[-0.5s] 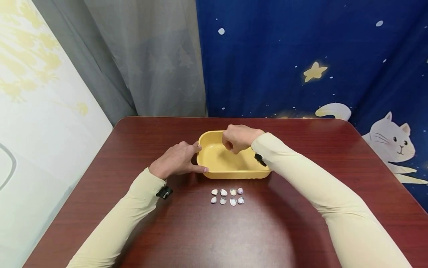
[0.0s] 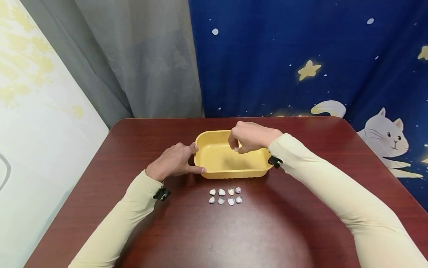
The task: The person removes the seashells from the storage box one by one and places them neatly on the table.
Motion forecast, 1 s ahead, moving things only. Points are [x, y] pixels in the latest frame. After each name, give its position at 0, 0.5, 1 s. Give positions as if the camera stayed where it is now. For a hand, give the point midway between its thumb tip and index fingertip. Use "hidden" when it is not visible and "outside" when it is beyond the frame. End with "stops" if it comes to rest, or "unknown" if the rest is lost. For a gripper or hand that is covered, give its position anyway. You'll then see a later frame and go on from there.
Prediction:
small white seashell: [236, 150] [242, 164] [245, 182]
right hand: [234, 150] [238, 166] [243, 184]

